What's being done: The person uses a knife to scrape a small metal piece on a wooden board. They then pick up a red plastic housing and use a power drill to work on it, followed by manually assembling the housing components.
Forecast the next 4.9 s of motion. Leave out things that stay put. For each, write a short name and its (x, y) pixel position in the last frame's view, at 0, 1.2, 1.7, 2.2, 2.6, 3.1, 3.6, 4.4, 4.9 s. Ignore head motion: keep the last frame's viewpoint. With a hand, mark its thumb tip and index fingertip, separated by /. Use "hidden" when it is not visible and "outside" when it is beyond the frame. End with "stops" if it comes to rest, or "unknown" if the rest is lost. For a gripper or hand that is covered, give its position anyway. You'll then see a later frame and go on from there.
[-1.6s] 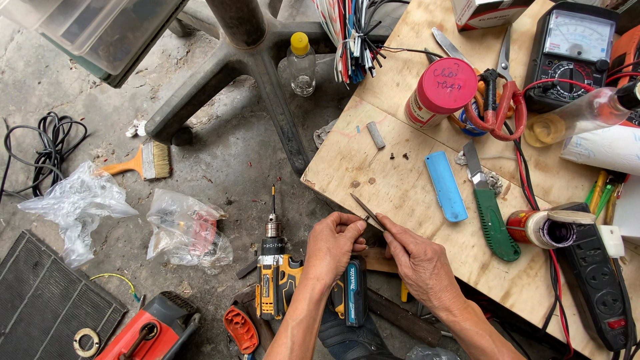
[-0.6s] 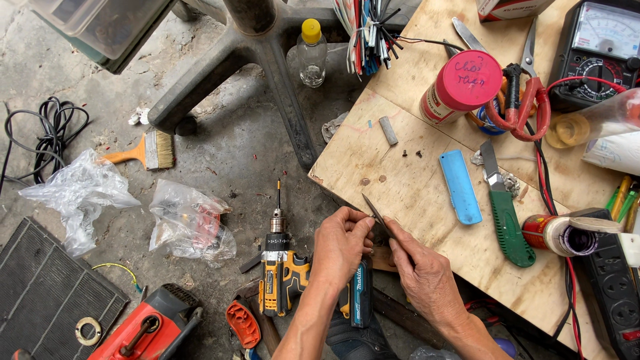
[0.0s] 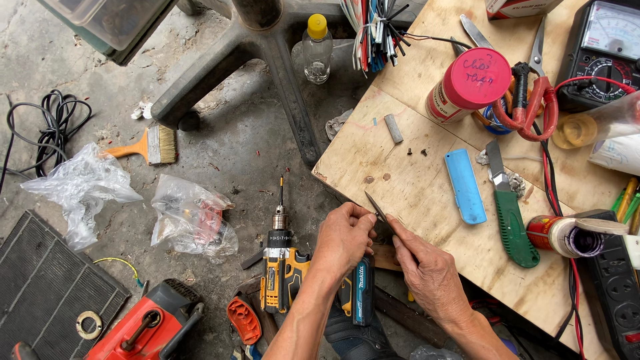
thin metal file blade: (376, 207) (376, 209) (371, 199) (374, 201) (381, 216) (374, 202) (401, 222) (381, 209) (377, 207)
right hand: (395, 246)/(389, 218) (395, 252)/(388, 221) (390, 240)/(381, 208) (392, 241)/(385, 212) (399, 255)/(391, 225) (391, 243)/(383, 212) (415, 263)/(414, 234) (398, 248)/(393, 220) (396, 246)/(389, 219)

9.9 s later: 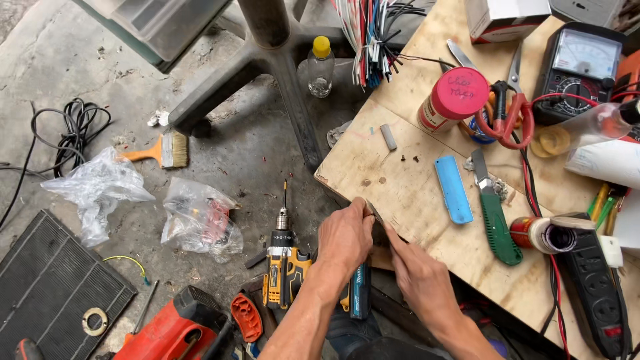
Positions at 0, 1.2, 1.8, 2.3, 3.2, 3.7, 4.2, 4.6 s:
thin metal file blade: (377, 215) (376, 208) (375, 214) (368, 200) (365, 196) (406, 193) (344, 359) hidden
small dark metal screw: hidden (374, 216) hidden hidden hidden (288, 277) outside outside
left hand: (370, 218)/(364, 218) (372, 220)/(369, 225) (371, 219)/(371, 224) (373, 217)/(370, 222) (368, 221)/(367, 221) (288, 294)/(292, 269) outside outside
right hand: (395, 255)/(387, 225) (394, 243)/(388, 216) (393, 250)/(387, 223) (389, 236)/(378, 211) (390, 246)/(382, 216) (429, 240)/(427, 210) outside/(303, 353) outside

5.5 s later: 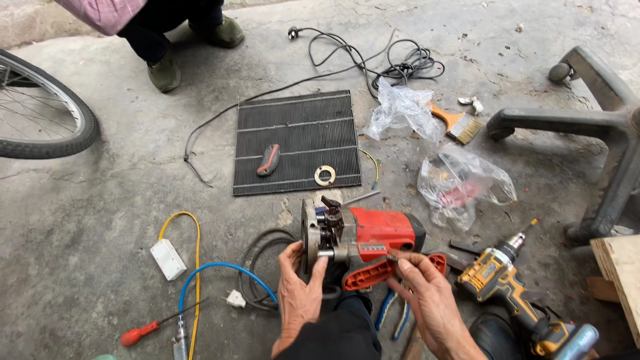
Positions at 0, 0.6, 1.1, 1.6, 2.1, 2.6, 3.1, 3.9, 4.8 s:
small dark metal screw: (391, 257) (401, 209) (401, 196) (387, 191) hidden hidden hidden hidden hidden
red power router with plastic handle housing: (362, 240) (360, 227) (358, 223) (357, 229) (364, 218) (369, 218) (369, 217) (369, 215) (362, 210)
left hand: (321, 259)/(300, 245) (335, 213)/(310, 201) (331, 189)/(316, 181) (332, 184)/(318, 172) (363, 208)/(347, 171) (376, 206)/(371, 177) (377, 205)/(370, 178) (377, 213)/(369, 181) (374, 195)/(371, 191)
right hand: (403, 263)/(397, 258) (407, 212)/(406, 211) (412, 195)/(405, 198) (393, 199)/(393, 189) (376, 193)/(377, 196) (374, 200)/(375, 196) (376, 201)/(374, 192) (379, 210)/(380, 186) outside

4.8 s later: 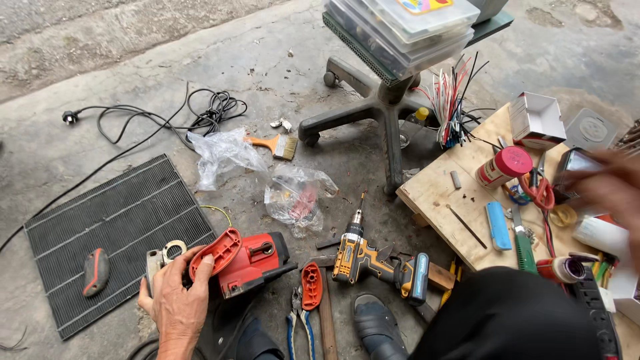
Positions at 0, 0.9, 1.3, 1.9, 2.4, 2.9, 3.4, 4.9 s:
red power router with plastic handle housing: (228, 265) (226, 271) (221, 275) (219, 272) (218, 274) (216, 276) (216, 276) (223, 270)
yellow and black cordless drill: (370, 262) (426, 169) (365, 130) (327, 195) (323, 204) (326, 204) (319, 209) (255, 216)
left hand: (209, 259)/(209, 254) (219, 273)/(202, 251) (221, 272)/(199, 249) (219, 273)/(199, 251) (219, 273)/(199, 251) (219, 275)/(197, 254) (219, 276)/(197, 255) (223, 272)/(201, 249)
right hand: (586, 183)/(581, 155) (407, 191)/(411, 188) (366, 161)/(343, 157) (315, 229)/(304, 228) (311, 239)/(301, 232) (317, 241)/(310, 247) (311, 246)/(299, 239) (267, 250)/(266, 239)

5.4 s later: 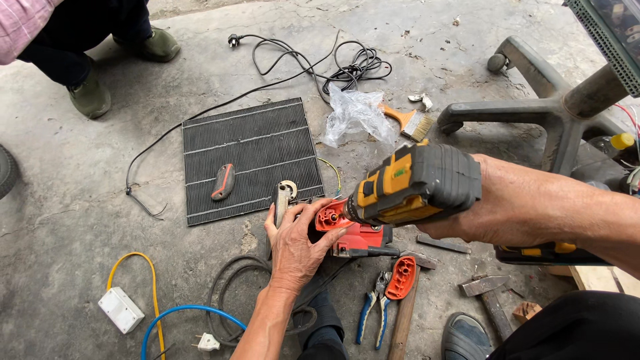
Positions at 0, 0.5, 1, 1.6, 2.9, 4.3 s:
yellow and black cordless drill: (420, 188) (415, 184) (414, 188) (411, 193) (421, 202) (528, 273)
right hand: (424, 229)/(413, 218) (421, 227)/(409, 219) (420, 229)/(410, 218) (418, 230)/(407, 220) (435, 215)/(379, 173) (464, 289)/(466, 282)

